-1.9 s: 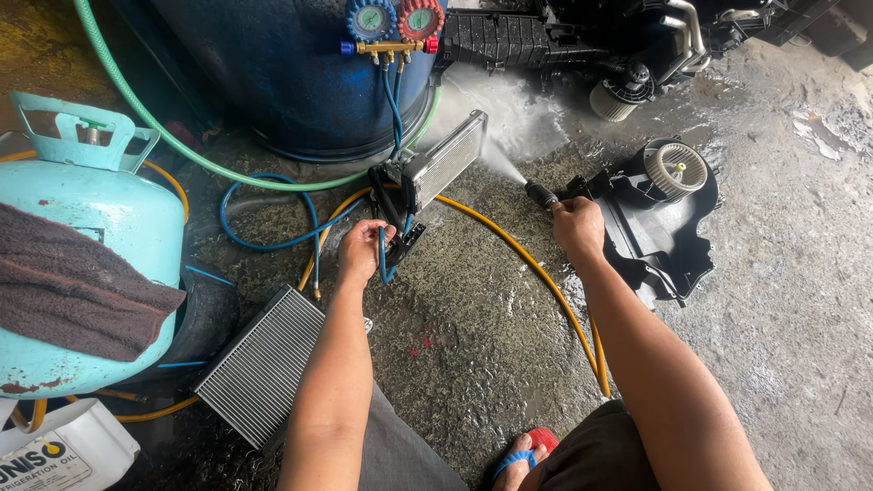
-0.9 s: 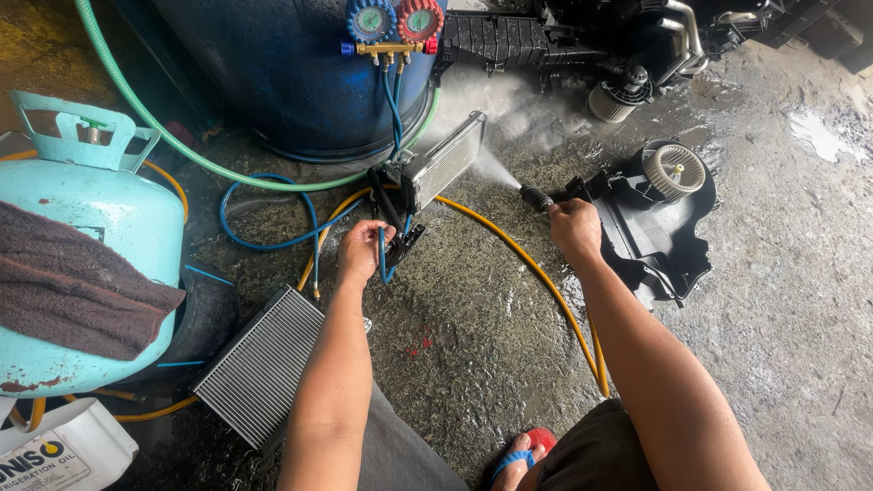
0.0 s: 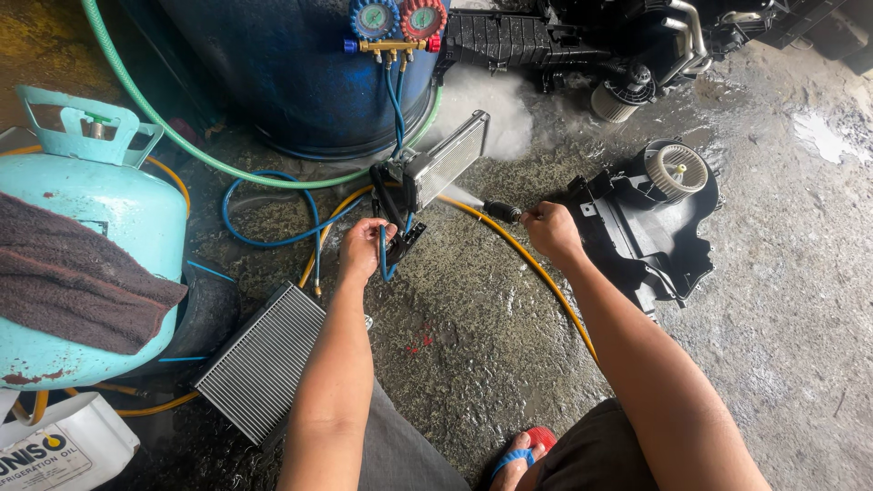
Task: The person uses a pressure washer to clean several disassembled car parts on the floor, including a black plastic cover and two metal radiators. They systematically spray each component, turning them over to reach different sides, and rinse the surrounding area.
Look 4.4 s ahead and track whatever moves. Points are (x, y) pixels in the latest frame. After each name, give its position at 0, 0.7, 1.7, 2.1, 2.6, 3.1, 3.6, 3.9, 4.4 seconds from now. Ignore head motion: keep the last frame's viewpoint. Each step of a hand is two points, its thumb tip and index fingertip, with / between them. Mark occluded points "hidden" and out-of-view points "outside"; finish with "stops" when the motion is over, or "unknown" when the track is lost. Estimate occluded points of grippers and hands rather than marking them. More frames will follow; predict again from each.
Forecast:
small silver radiator core with black pipe: (445, 164) (439, 165) (472, 202) (484, 196) stops
black pressure washer spray gun: (503, 213) (551, 180) (604, 171) (559, 189) (517, 244) (535, 240) (550, 258) (534, 245) (517, 225)
left hand: (391, 228)/(386, 224) (433, 289)/(432, 278) (448, 341)/(437, 325) (461, 264)/(456, 268) (464, 232)/(468, 236) (481, 242)/(480, 232) (504, 253)/(497, 237) (477, 219)/(472, 221) (429, 189)/(446, 191)
right hand: (523, 216)/(527, 217) (566, 188)/(571, 190) (626, 159)/(638, 167) (581, 179)/(592, 190) (539, 262)/(543, 269) (551, 263)/(548, 261) (564, 283)/(559, 286) (551, 265)/(543, 267) (523, 236)/(520, 247)

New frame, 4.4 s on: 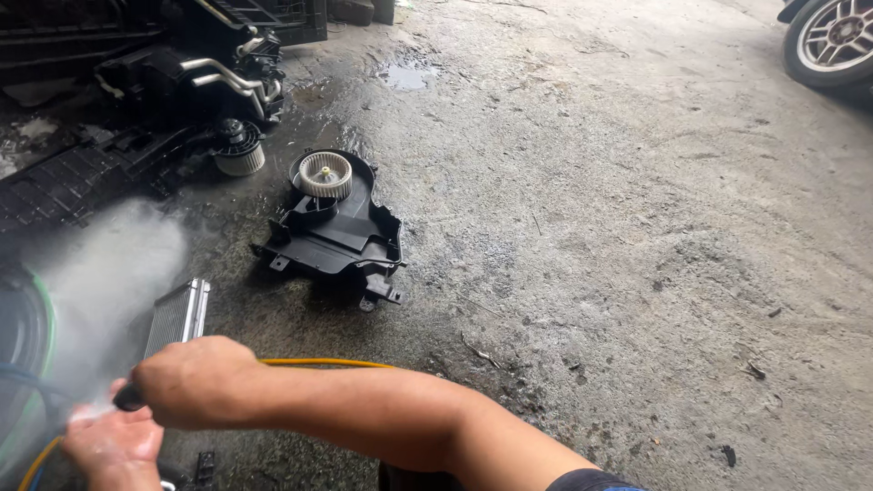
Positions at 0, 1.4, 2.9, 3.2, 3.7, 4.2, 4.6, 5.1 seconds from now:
small silver radiator core with black pipe: (176, 319) (192, 299) (189, 302) (186, 306) stops
black pressure washer spray gun: (128, 397) (155, 335) (155, 337) stops
left hand: (89, 399)/(116, 380) (118, 352)/(139, 326) (121, 348)/(154, 324) (116, 353)/(148, 329) (144, 348)/(163, 351) (112, 362)/(147, 336) (107, 364)/(148, 347) (129, 343)/(153, 325)
right hand: (141, 403)/(165, 403) (178, 347)/(160, 358) (165, 345)/(183, 354) (161, 341)/(175, 353) (157, 360)/(163, 366) (144, 356)/(171, 367) (142, 351)/(168, 364) (163, 357)/(166, 361)

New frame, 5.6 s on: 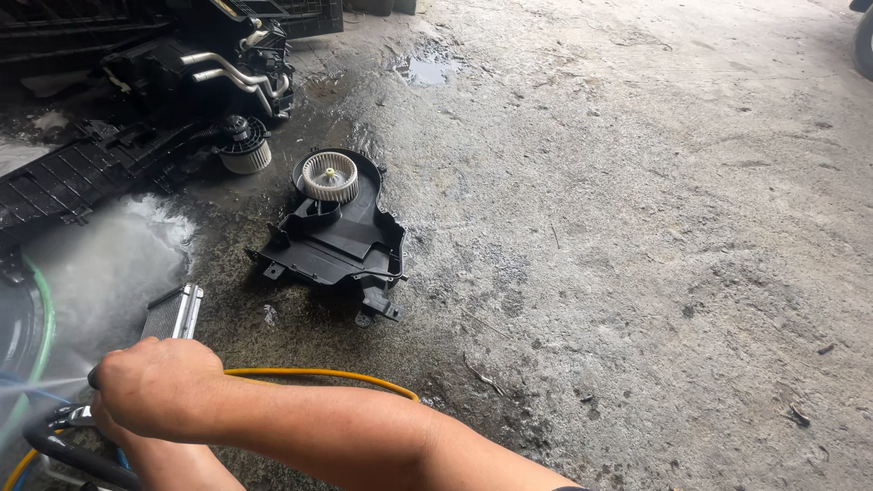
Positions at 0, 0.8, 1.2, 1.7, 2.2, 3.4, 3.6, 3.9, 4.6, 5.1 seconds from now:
small silver radiator core with black pipe: (172, 316) (171, 322) (171, 323) (172, 321) (169, 340) (165, 343) (156, 348) (175, 347) (171, 354) (170, 355)
black pressure washer spray gun: (96, 378) (98, 393) (100, 401) (107, 380) (164, 368) (140, 409) (132, 413) (144, 400) (138, 408) (180, 365)
left hand: (134, 358)/(145, 361) (51, 388)/(71, 386) (78, 395)/(101, 369) (109, 374)/(129, 356) (116, 378)/(123, 378) (83, 403)/(115, 387) (53, 424)/(101, 390) (98, 393)/(139, 378) (88, 414)/(60, 441) (175, 379)/(164, 375)
right hand: (110, 397)/(119, 402) (127, 415)/(135, 410) (125, 412)/(133, 413) (123, 386)/(127, 395) (188, 357)/(194, 352) (166, 393)/(170, 387) (156, 395)/(165, 386) (167, 384)/(178, 375) (158, 393)/(167, 385) (196, 352)/(207, 343)

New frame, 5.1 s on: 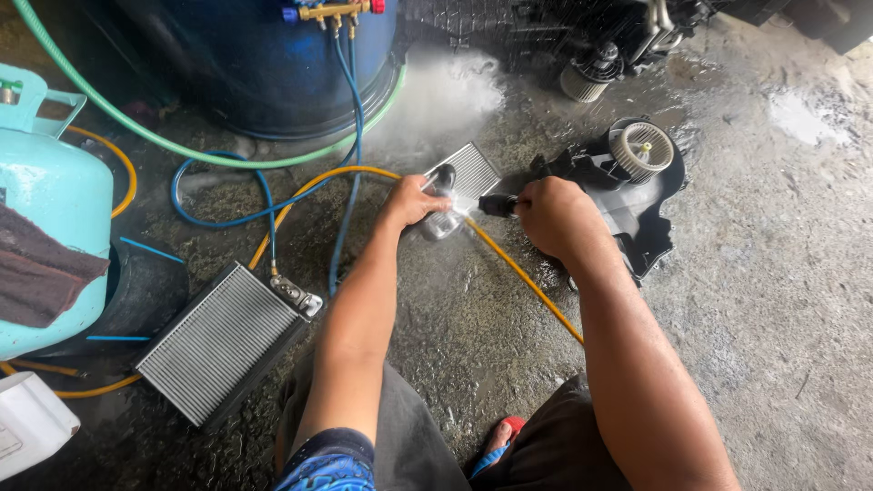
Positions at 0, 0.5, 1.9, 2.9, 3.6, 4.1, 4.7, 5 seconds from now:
small silver radiator core with black pipe: (457, 187) (451, 181) (447, 177) stops
black pressure washer spray gun: (499, 205) (519, 196) (535, 183) (503, 199) (500, 202) (529, 181) (531, 181) (523, 190)
left hand: (449, 206)/(440, 196) (458, 246)/(455, 218) (447, 223)/(445, 208) (424, 209)/(419, 192) stops
right hand: (520, 205)/(524, 205) (538, 197)/(539, 196) (552, 184)/(556, 188) (525, 196)/(524, 195) (524, 195)/(520, 198) (545, 194)/(547, 189) stops

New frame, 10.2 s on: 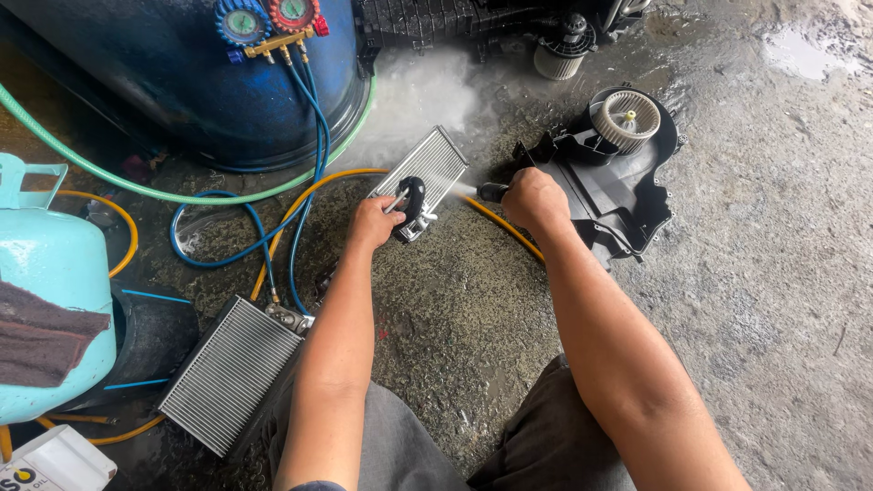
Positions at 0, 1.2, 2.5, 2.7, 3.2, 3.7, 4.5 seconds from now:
black pressure washer spray gun: (492, 192) (507, 177) (495, 189) (498, 187) (502, 183) (501, 182) (509, 177)

